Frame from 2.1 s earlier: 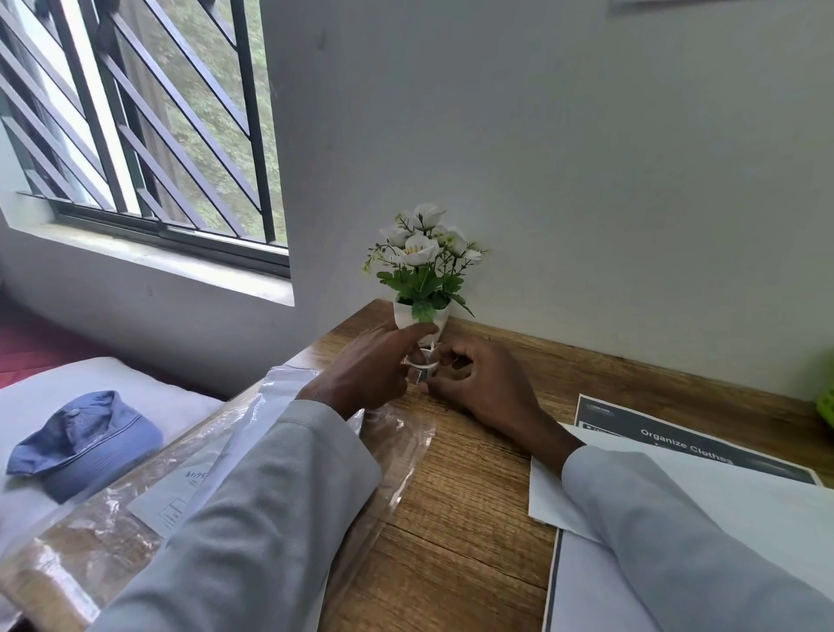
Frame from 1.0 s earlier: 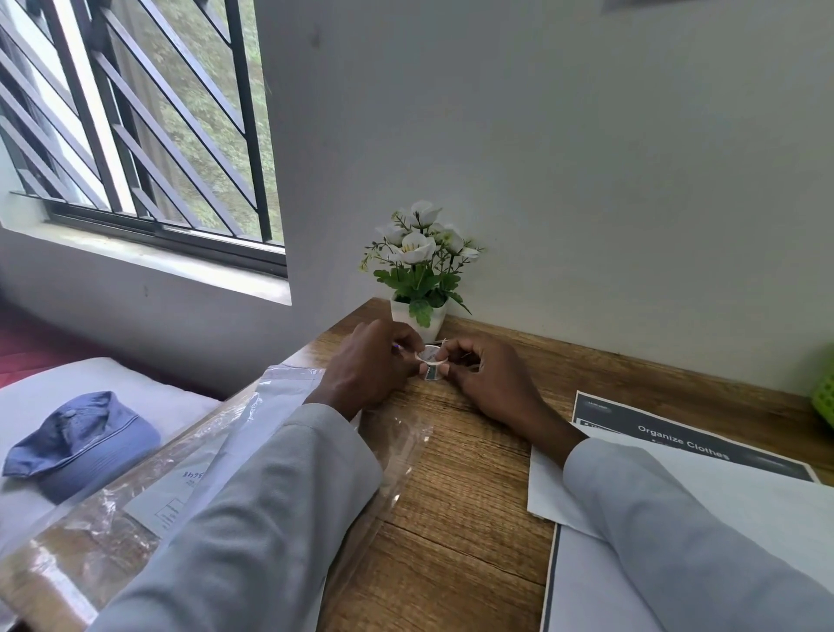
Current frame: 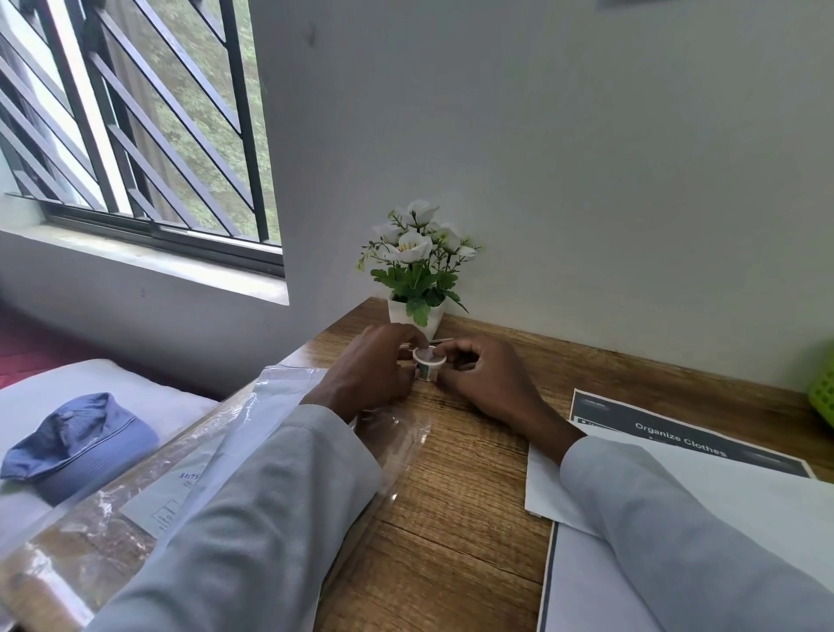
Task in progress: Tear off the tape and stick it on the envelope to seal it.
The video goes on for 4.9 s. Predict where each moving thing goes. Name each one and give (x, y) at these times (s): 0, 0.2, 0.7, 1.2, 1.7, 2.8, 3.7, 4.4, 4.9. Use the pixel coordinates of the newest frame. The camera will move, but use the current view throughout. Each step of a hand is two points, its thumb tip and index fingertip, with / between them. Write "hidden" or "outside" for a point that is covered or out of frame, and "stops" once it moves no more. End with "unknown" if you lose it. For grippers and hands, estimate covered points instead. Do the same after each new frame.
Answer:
small roll of patterned tape: (429, 361) (433, 353) (430, 356) (425, 360) (419, 356) (407, 353) (430, 359) stops
pink stamp-like piece of tape: hidden hidden hidden hidden hidden (444, 344) (763, 452) (744, 464) (780, 443)
left hand: (412, 372)/(427, 346) (417, 361)/(413, 351) (441, 384)/(431, 376) (416, 376)/(430, 351) (409, 362)/(425, 342) (403, 359)/(417, 334) (768, 461)/(721, 453) (744, 456)/(729, 464) (767, 447)/(768, 463)
right hand: (432, 370)/(432, 346) (431, 369)/(435, 347) (439, 373)/(436, 363) (440, 365)/(439, 368) (436, 368)/(436, 376) (455, 344)/(448, 350) (819, 495)/(773, 473) (793, 463)/(764, 472) (802, 457)/(763, 456)

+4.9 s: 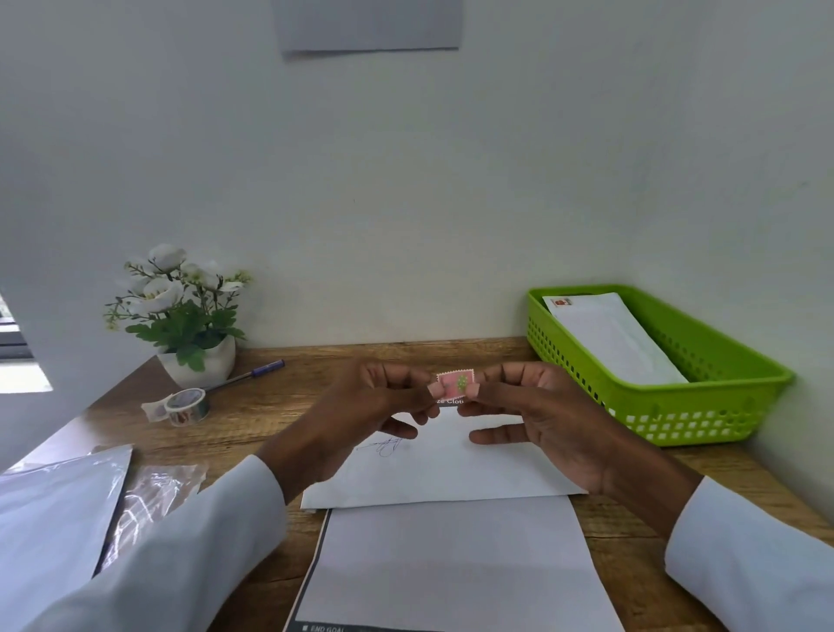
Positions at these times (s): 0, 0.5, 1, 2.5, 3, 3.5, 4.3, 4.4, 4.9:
pink stamp-like piece of tape: (456, 384) (455, 385) (449, 400) (486, 372) (504, 379) (490, 387) (475, 410) stops
white envelope with handwriting: (442, 464) (442, 464) (442, 464) (442, 464) (440, 466) (392, 467) stops
left hand: (443, 391)/(448, 402) (446, 400)/(445, 396) (437, 370)/(438, 397) (470, 410)/(458, 393) (512, 435)/(502, 407) (444, 417)/(459, 402) (460, 407)/(460, 401) (462, 407)/(460, 402) (473, 410)/(462, 405)
right hand: (467, 390)/(460, 396) (470, 384)/(457, 392) (460, 401)/(455, 408) (496, 373)/(489, 384) (516, 385)/(508, 391) (503, 389)/(495, 395) (476, 408)/(494, 423) (474, 407)/(494, 422) (467, 414)/(493, 419)

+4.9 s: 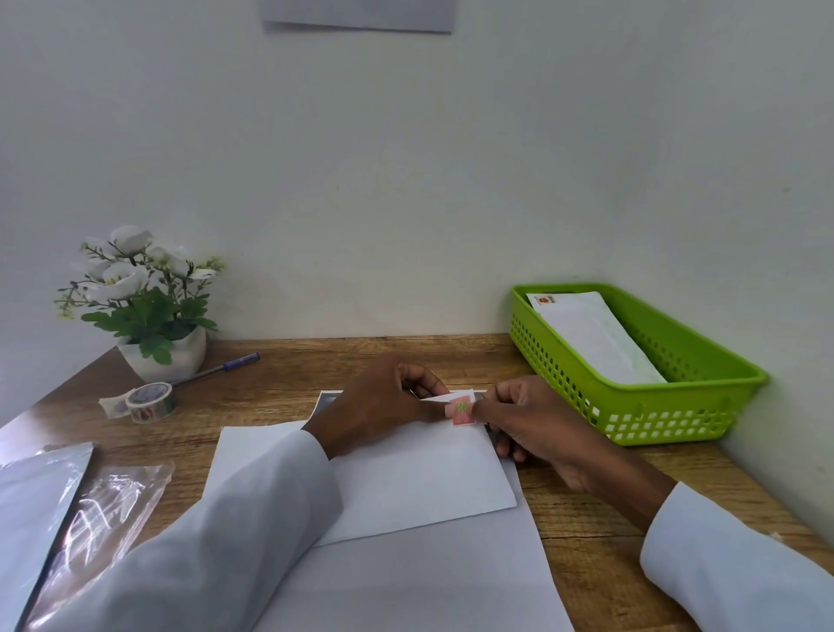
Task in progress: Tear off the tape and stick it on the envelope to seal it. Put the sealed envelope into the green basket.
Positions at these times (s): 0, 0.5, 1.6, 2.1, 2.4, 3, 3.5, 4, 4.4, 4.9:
pink stamp-like piece of tape: (460, 410) (459, 414) (466, 405) (469, 408) (473, 413) (466, 261) (549, 116) (542, 211) (544, 289) (539, 300)
white envelope with handwriting: (373, 470) (370, 473) (369, 475) (372, 474) (376, 473) (406, 377) (542, 254) (620, 283) (603, 340) (594, 339)
left hand: (458, 407)/(446, 402) (461, 407)/(447, 405) (455, 388)/(442, 414) (446, 404)/(444, 414) (450, 401)/(453, 413) (421, 276)/(434, 270) (509, 197)/(505, 204) (581, 271)/(555, 284) (557, 323)/(535, 306) (578, 314)/(556, 315)
right hand: (452, 412)/(478, 417) (461, 415)/(478, 422) (453, 417)/(459, 414) (455, 424)/(459, 413) (459, 392)/(464, 418) (481, 344)/(476, 321) (612, 189)/(600, 186) (670, 248)/(661, 248) (657, 316)/(649, 309) (635, 319)/(631, 315)

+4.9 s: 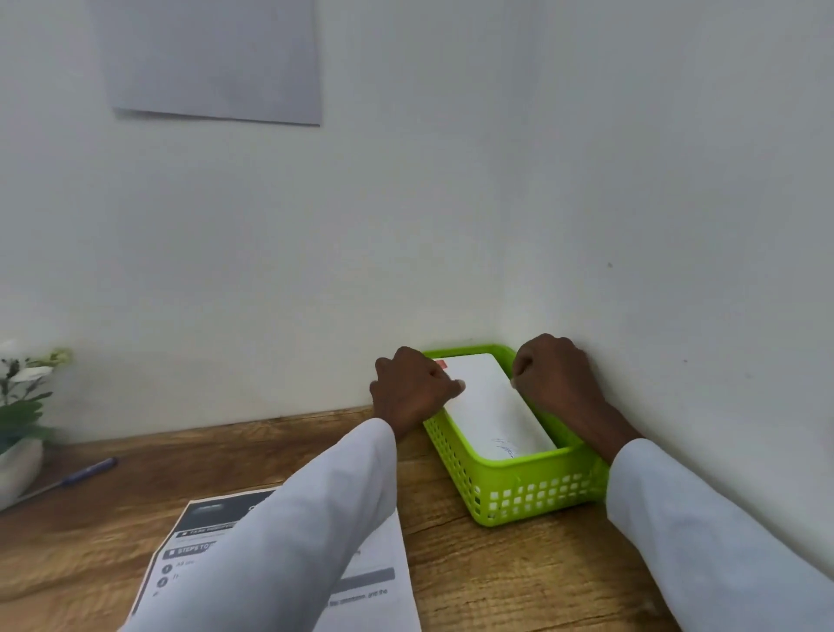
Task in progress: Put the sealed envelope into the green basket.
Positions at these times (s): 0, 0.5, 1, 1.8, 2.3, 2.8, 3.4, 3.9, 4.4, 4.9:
printed paper sheet: (215, 534) (215, 534) (273, 618) (286, 532) (278, 565) (270, 552) (253, 523) (263, 545) (256, 585) (267, 628)
left hand: (465, 382)/(446, 384) (293, 473)/(287, 474) (194, 572)/(170, 526) (161, 534)/(190, 487) (153, 503)/(174, 510) (170, 550)/(189, 492) (164, 567)/(190, 503) (105, 526)/(160, 527) (198, 585)/(206, 564) (238, 577)/(248, 571)
right hand: (518, 381)/(514, 378) (369, 492)/(364, 492) (346, 556)/(364, 516) (345, 497)/(334, 471) (349, 491)/(338, 485) (344, 470)/(331, 468) (325, 519)/(318, 479) (350, 502)/(333, 498) (369, 485)/(343, 491) (231, 596)/(251, 590)

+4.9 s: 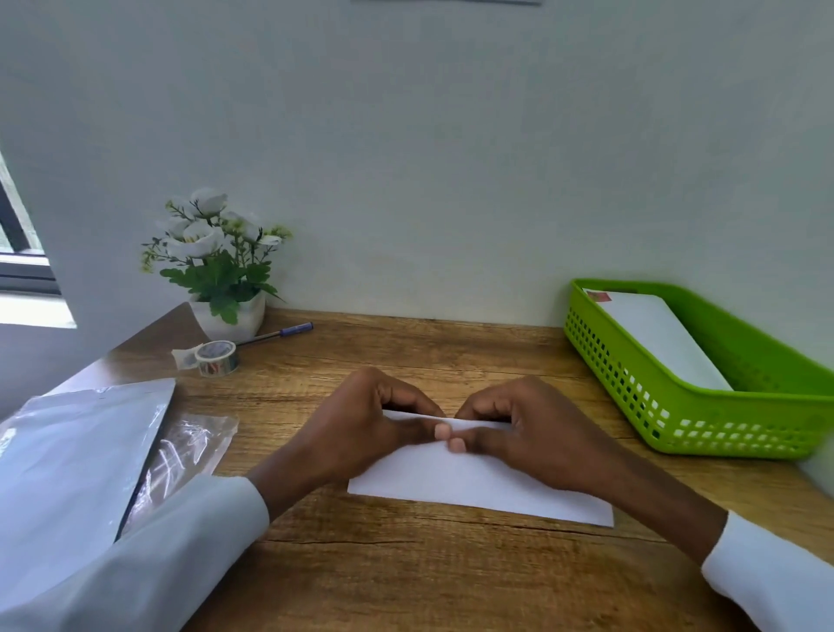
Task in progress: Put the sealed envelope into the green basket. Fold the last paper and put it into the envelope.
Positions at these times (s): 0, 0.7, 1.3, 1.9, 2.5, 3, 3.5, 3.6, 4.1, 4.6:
printed paper sheet: (472, 469) (454, 402) (448, 382) (445, 415) (452, 410) stops
plain white envelope: (76, 472) (76, 472) (76, 472) (76, 472) (76, 472) (76, 472) (98, 548) (93, 540) (152, 415) (308, 366)
left hand: (450, 425)/(455, 423) (412, 395)/(410, 352) (409, 394)/(401, 376) (397, 415)/(373, 383) (237, 344)/(218, 352) (23, 437)/outside (53, 450)/(39, 412) (49, 442)/(58, 411) (165, 324)/(187, 317) (342, 288)/(363, 311)
right hand: (442, 438)/(451, 439) (517, 365)/(520, 357) (503, 399)/(502, 379) (513, 422)/(537, 397) (256, 347)/(263, 347) (104, 449)/(133, 434) (131, 448)/(176, 394) (138, 443)/(189, 377) (268, 327)/(288, 289) (406, 330)/(414, 311)

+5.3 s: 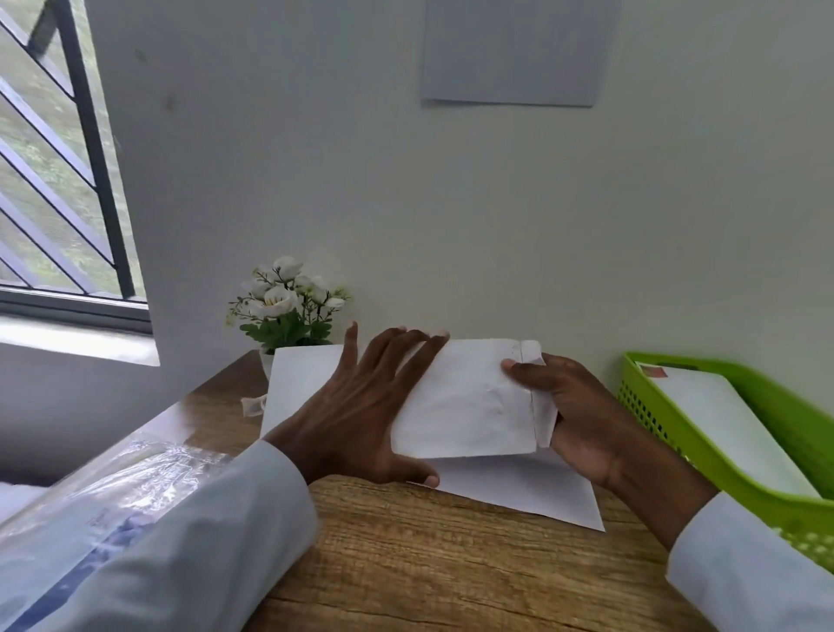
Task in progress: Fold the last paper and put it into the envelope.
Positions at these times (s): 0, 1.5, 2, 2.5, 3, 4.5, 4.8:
printed paper sheet: (515, 485) (533, 493) (560, 449) (558, 482) (545, 461) hidden hidden
plain white envelope: (410, 399) (358, 414) (359, 409) (387, 425) (393, 424) (438, 363) (513, 361)
left hand: (441, 476)/(437, 331) (369, 456)/(384, 367) (370, 454)/(381, 364) (397, 473)/(420, 378) (404, 476)/(426, 373) (467, 417)/(418, 307) (467, 385)/(442, 326)
right hand: (502, 366)/(486, 362) (495, 473)/(498, 457) (536, 426)/(526, 416) (523, 450)/(510, 396) (529, 432)/(527, 423) (492, 389)/(488, 359) (551, 354)/(554, 347)

